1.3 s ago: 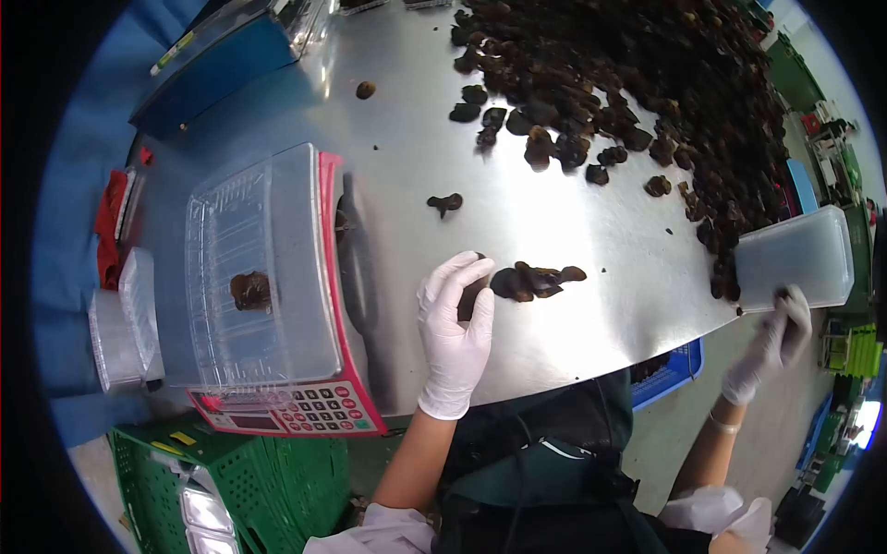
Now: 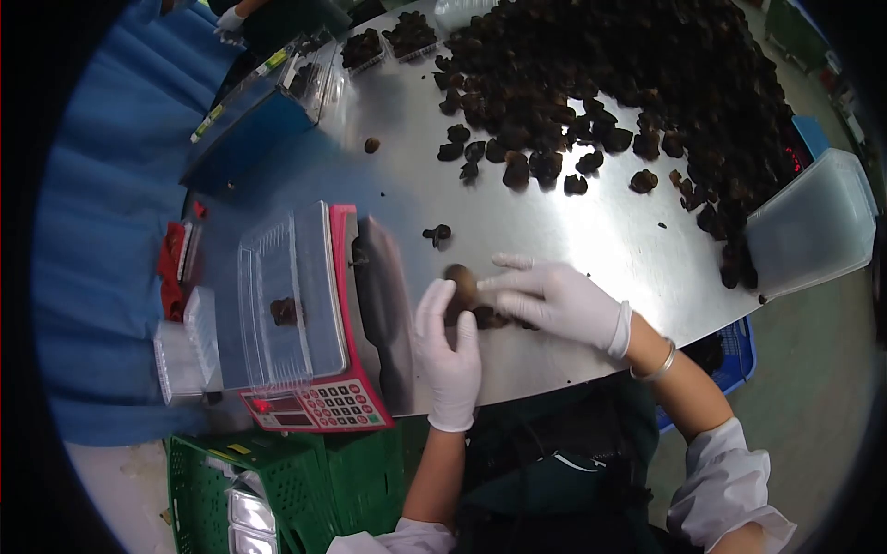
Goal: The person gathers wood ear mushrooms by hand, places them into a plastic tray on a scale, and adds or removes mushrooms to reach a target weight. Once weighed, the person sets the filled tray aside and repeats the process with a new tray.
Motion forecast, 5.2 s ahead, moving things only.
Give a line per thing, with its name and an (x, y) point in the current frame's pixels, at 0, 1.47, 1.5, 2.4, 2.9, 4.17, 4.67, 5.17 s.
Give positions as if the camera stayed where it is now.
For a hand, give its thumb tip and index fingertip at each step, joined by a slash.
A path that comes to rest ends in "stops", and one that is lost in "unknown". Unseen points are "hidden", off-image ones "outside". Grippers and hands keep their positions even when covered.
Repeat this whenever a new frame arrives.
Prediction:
bunch of dark wood ear mushrooms: (468, 302) (470, 298) (470, 298) (472, 298) (472, 299) (471, 275) (475, 289) (494, 287)
left hand: (467, 316)/(449, 286) (461, 295)/(460, 280) (462, 295)/(461, 280) (461, 295)/(462, 277) (461, 295)/(461, 278) (441, 272)/(466, 254) (453, 283)/(440, 260) (392, 296)/(395, 257)
right hand: (506, 301)/(493, 280) (520, 131)/(535, 89) (521, 126)/(535, 87) (520, 314)/(511, 288) (499, 218)/(491, 216) (552, 267)/(553, 227) (628, 261)/(633, 228) (711, 232)/(688, 184)

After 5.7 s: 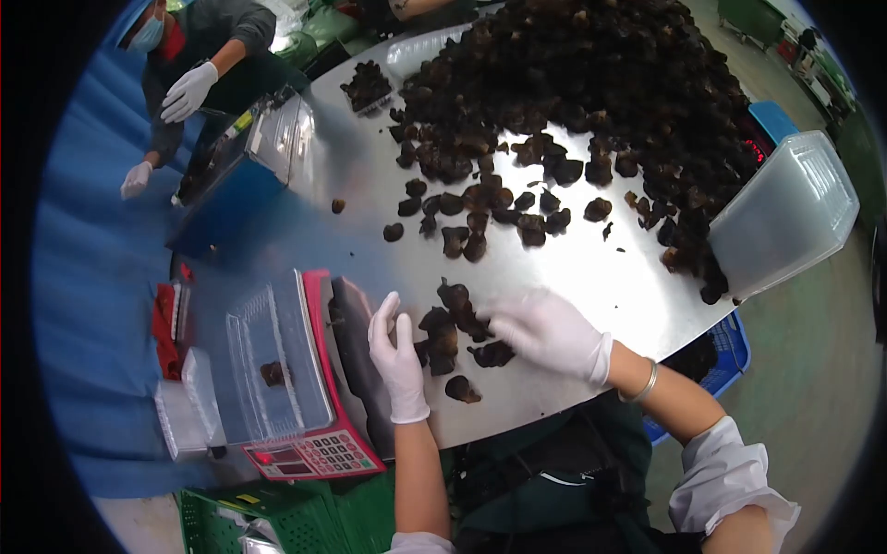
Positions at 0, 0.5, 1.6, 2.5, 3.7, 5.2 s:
bunch of dark wood ear mushrooms: (452, 337) (451, 328) (460, 333) (460, 333) (460, 333) (465, 352)
right hand: (496, 323)/(487, 300) (500, 320)/(485, 295) (549, 293)/(548, 248) (490, 226)/(476, 212) (419, 260)/(397, 258) (495, 370)/(444, 311)

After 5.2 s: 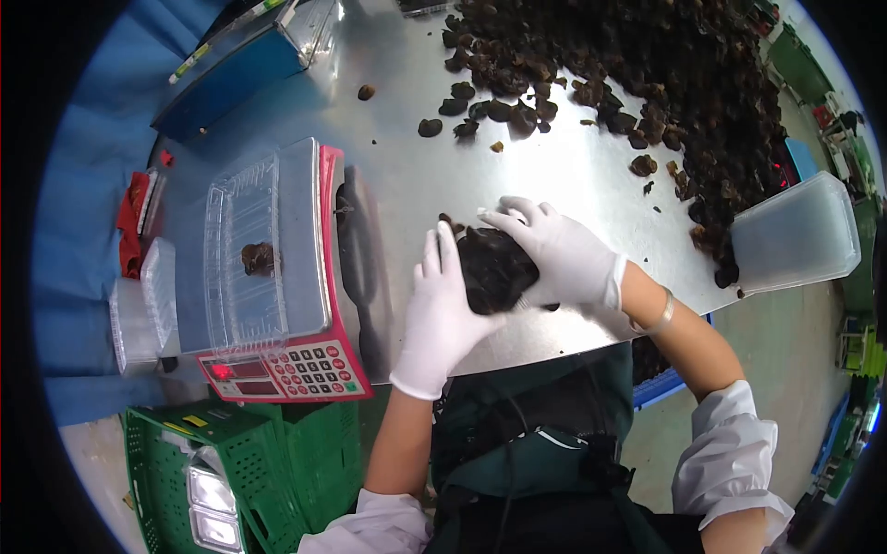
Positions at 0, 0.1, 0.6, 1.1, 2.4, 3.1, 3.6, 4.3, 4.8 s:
bunch of dark wood ear mushrooms: (493, 269) (492, 247) (271, 236) (218, 276) (233, 301) (241, 266) stops
left hand: (496, 311)/(439, 220) (496, 286)/(453, 207) (295, 266)/(231, 218) (257, 352)/(205, 292) (607, 338)/(575, 282) (417, 386)/(416, 364) (195, 281)/(191, 255) (440, 278)/(440, 231) (488, 236)/(484, 194)
right hand: (523, 295)/(486, 216) (510, 274)/(478, 208) (305, 246)/(239, 211) (309, 182)/(258, 177) (198, 298)/(184, 279) (606, 291)/(616, 239) (634, 265)/(626, 234) (585, 191)/(602, 155) (503, 57)/(530, 34)

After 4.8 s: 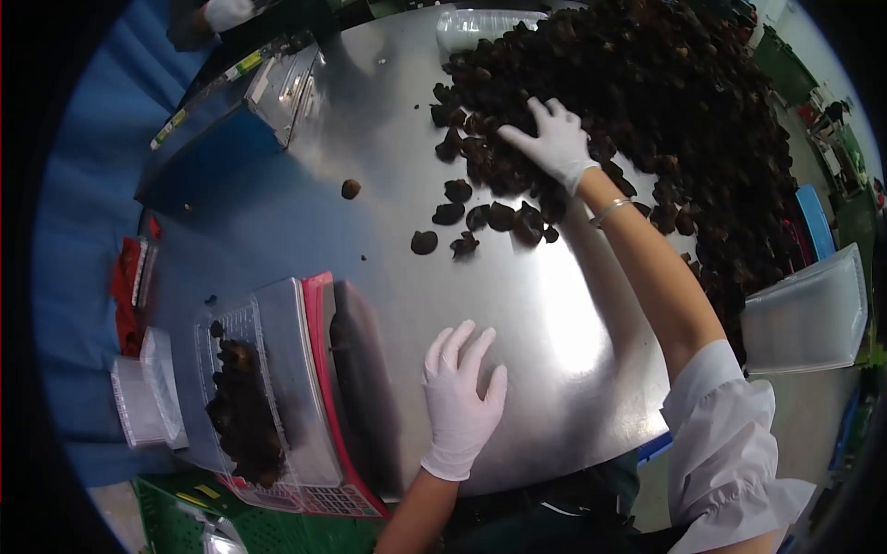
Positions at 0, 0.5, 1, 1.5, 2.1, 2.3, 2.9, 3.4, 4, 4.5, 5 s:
bunch of dark wood ear mushrooms: hidden (516, 299) (531, 364) (520, 400) (526, 410) (526, 410) (526, 410) (526, 410) (473, 416) (492, 393) (492, 393)
left hand: (494, 373)/(488, 334) (493, 358)/(456, 313) (482, 367)/(486, 354) (445, 363)/(462, 343) (445, 364)/(456, 341) (459, 418)/(437, 382) outside (436, 388)/(439, 364) (450, 386)/(445, 346) (429, 382)/(440, 347) (447, 380)/(452, 349)
right hand: (502, 141)/(530, 107) (522, 347)/(514, 289) (555, 339)/(548, 289) (549, 427)/(535, 389) (517, 314)/(511, 307) (519, 302)/(510, 291) (629, 320)/(627, 297) (555, 322)/(531, 292) (491, 404)/(474, 349) (549, 316)/(527, 298) (481, 277)/(476, 268)

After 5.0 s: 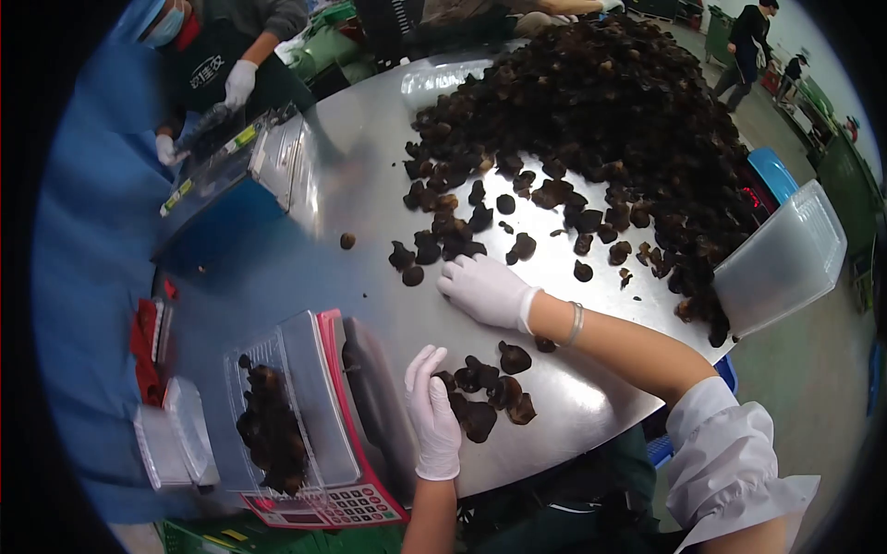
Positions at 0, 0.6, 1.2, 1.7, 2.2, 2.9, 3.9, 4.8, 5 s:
left hand: (439, 375)/(442, 353) (441, 374)/(446, 356) (443, 370)/(447, 355) (438, 370)/(445, 355) (443, 370)/(447, 355) (445, 372)/(449, 359) (145, 408)/(173, 259) (410, 331)/(424, 334) (407, 333)/(418, 324)
right hand: (462, 296)/(457, 289) (655, 288)/(658, 279) (631, 287)/(638, 284) (622, 269)/(629, 252) (666, 292)/(670, 293) (606, 276)/(587, 254) (553, 338)/(543, 309) (489, 312)/(484, 298) (520, 293)/(526, 295)

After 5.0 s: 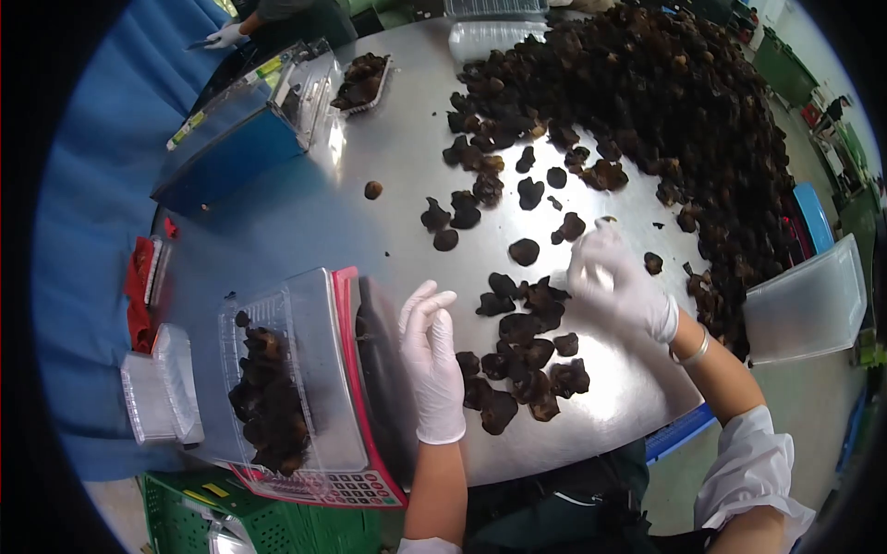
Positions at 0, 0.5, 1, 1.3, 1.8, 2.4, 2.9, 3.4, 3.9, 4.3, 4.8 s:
left hand: (441, 309)/(453, 300) (464, 307)/(471, 291) (461, 309)/(472, 297) (460, 308)/(472, 294) (459, 309)/(469, 298) (448, 315)/(461, 300) (447, 311)/(457, 298) (425, 311)/(433, 290) (408, 313)/(417, 284) (434, 307)/(421, 273) (480, 331)/(487, 290)
right hand: (572, 282)/(576, 285) (554, 294)/(543, 268) (592, 293)/(601, 283) (705, 274)/(711, 258) (557, 244)/(560, 230) (667, 283)/(662, 270) (531, 289)/(504, 282) (447, 257)/(424, 224) (462, 244)/(450, 210) (494, 269)/(471, 267) (575, 338)/(543, 313)

